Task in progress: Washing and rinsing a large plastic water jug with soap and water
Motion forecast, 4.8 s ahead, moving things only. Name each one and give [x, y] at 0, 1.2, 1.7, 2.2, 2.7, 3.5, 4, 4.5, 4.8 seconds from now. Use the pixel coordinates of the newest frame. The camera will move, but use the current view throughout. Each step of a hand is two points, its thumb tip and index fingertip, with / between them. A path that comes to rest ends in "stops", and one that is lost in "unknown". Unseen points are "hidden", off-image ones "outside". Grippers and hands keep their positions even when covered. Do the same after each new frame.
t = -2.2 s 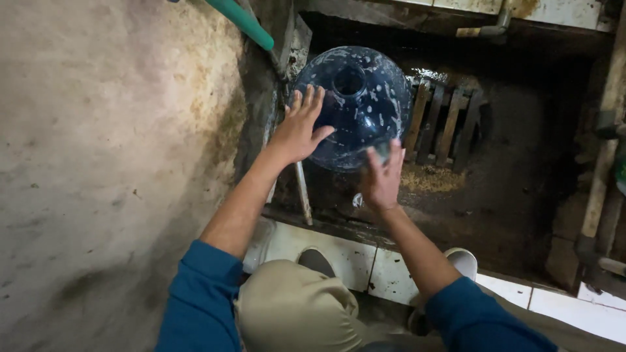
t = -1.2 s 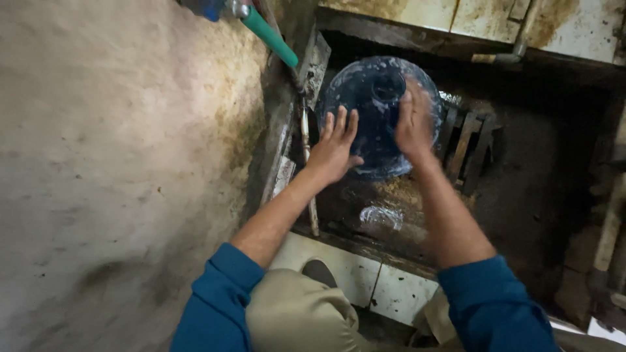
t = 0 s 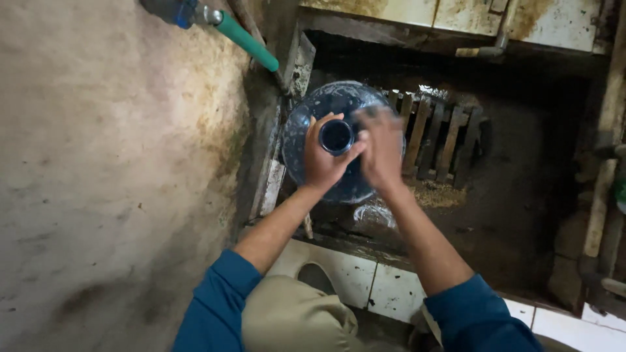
large blue plastic water jug: [342, 143] [366, 137] [361, 137] [350, 136] [342, 137] [340, 136] [342, 135] stops
small green scouring pad: hidden [400, 147] [384, 147] [365, 155] [376, 144] [393, 129] [395, 133] [397, 137] [378, 139]
left hand: [366, 145]/[341, 122] [387, 146]/[358, 117] [363, 129]/[343, 113] [312, 117]/[296, 115] [288, 115]/[278, 115] [275, 116]/[270, 115] [277, 116]/[270, 115] [279, 116]/[270, 112] [276, 111]/[270, 110]
right hand: [367, 132]/[360, 113] [374, 163]/[391, 143] [364, 166]/[373, 145] [348, 170]/[352, 150] [367, 127]/[367, 107] [380, 139]/[385, 119] [383, 139]/[385, 122] [384, 147]/[388, 128] [369, 152]/[369, 131]

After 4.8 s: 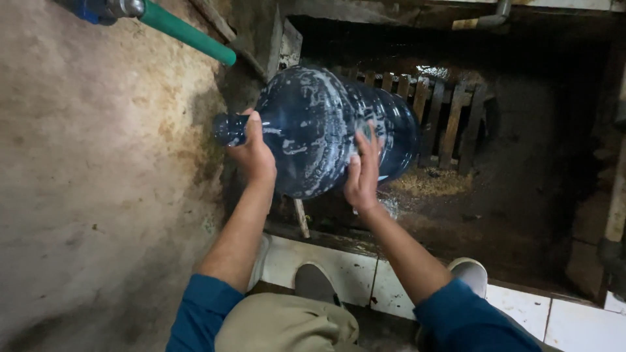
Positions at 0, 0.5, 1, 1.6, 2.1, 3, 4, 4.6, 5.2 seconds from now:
large blue plastic water jug: [331, 132] [332, 134] [332, 136] [330, 145] [336, 137] [332, 141] [333, 137] [335, 145] [336, 139]
small green scouring pad: [367, 134] [367, 127] [378, 123] hidden hidden hidden [363, 150] [356, 103] [383, 161]
left hand: [255, 113]/[249, 112] [256, 121]/[245, 121] [255, 121]/[248, 119] [254, 127]/[242, 120] [261, 110]/[254, 112] [244, 125]/[234, 127] [254, 121]/[243, 122] [261, 127]/[252, 124] [250, 122]/[240, 124]
right hand: [358, 149]/[356, 127] [359, 144]/[360, 120] [367, 138]/[368, 117] [374, 127]/[369, 110] [394, 145]/[394, 125] [366, 117]/[362, 101] [344, 172]/[349, 145] [363, 109]/[354, 94] [366, 175]/[373, 155]

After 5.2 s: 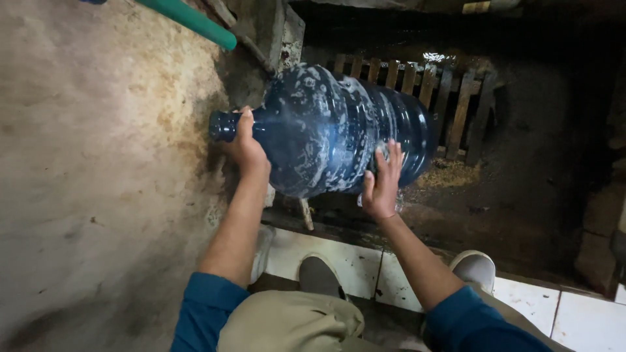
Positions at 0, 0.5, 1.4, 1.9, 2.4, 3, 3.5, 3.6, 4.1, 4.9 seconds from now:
left hand: [249, 113]/[239, 116] [261, 116]/[254, 113] [247, 102]/[236, 108] [247, 106]/[235, 112] [245, 100]/[236, 106] [246, 104]/[234, 107] [250, 118]/[241, 116] [255, 120]/[242, 115] [247, 118]/[236, 116] [245, 112]/[234, 115]
right hand: [369, 168]/[375, 147] [402, 98]/[395, 93] [400, 135]/[406, 113] [405, 111]/[402, 93] [411, 165]/[425, 146] [420, 143]/[424, 125] [421, 113]/[413, 103] [419, 117]/[415, 109] [432, 126]/[434, 112] [416, 124]/[411, 110]

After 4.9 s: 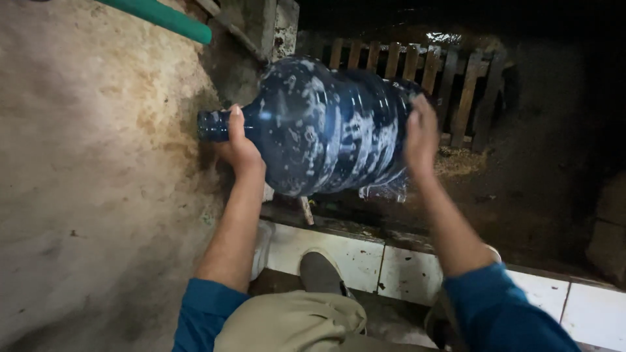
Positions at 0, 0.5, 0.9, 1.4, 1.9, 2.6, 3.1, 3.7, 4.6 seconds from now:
large blue plastic water jug: [331, 127] [336, 139] [332, 130] [332, 134] [331, 132] [332, 134] [331, 129] [331, 131] [332, 139]
small green scouring pad: hidden hidden [406, 125] hidden hidden hidden hidden [359, 129] hidden
left hand: [233, 110]/[223, 114] [250, 115]/[246, 114] [241, 111]/[231, 112] [238, 114]/[231, 116] [235, 118]/[228, 121] [241, 116]/[232, 115] [231, 113]/[226, 115] [238, 114]/[231, 115] [249, 123]/[239, 119]
right hand: [413, 115]/[407, 101] [405, 97]/[389, 89] [401, 139]/[398, 116] [421, 119]/[414, 105] [411, 107]/[407, 95] [375, 98]/[366, 85] [359, 153]/[367, 114] [345, 148]/[346, 117] [350, 105]/[340, 81]

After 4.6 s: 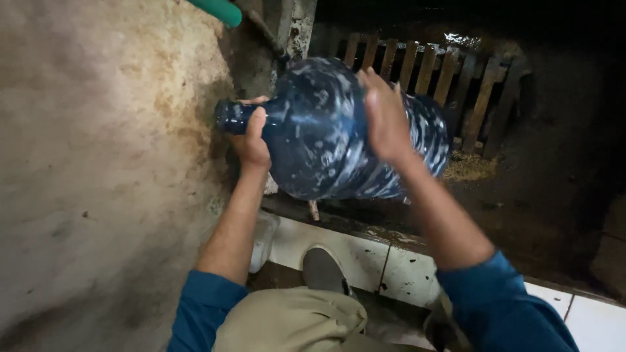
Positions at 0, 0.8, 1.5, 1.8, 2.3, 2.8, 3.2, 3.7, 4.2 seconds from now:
large blue plastic water jug: [347, 132] [346, 137] [341, 143] [349, 126] [348, 115] [349, 121] [348, 121] [351, 124] [354, 124]
right hand: [369, 98]/[359, 73] [382, 103]/[376, 88] [437, 133]/[437, 134] [460, 116]/[462, 113] [417, 123]/[416, 100] [423, 114]/[418, 92] [434, 103]/[431, 91] [434, 111]/[432, 99] [382, 110]/[374, 83]

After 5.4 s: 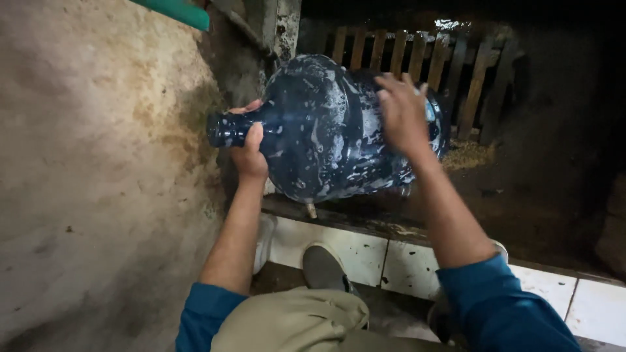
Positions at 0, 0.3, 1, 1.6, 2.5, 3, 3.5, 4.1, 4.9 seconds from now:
large blue plastic water jug: [344, 129] [346, 133] [341, 123] [339, 131] [342, 137] [336, 139] [330, 131] [329, 116] [332, 124]
left hand: [258, 125]/[243, 114] [273, 124]/[258, 111] [249, 118]/[239, 111] [253, 125]/[243, 123] [264, 127]/[250, 122] [256, 133]/[241, 127] [234, 134]/[229, 123] [232, 128]/[226, 127] [244, 130]/[234, 128]
right hand: [380, 95]/[373, 79] [417, 100]/[408, 92] [446, 109]/[443, 98] [357, 105]/[347, 75] [376, 105]/[366, 90] [417, 117]/[419, 104] [442, 106]/[441, 103] [402, 105]/[399, 80] [426, 86]/[422, 75]

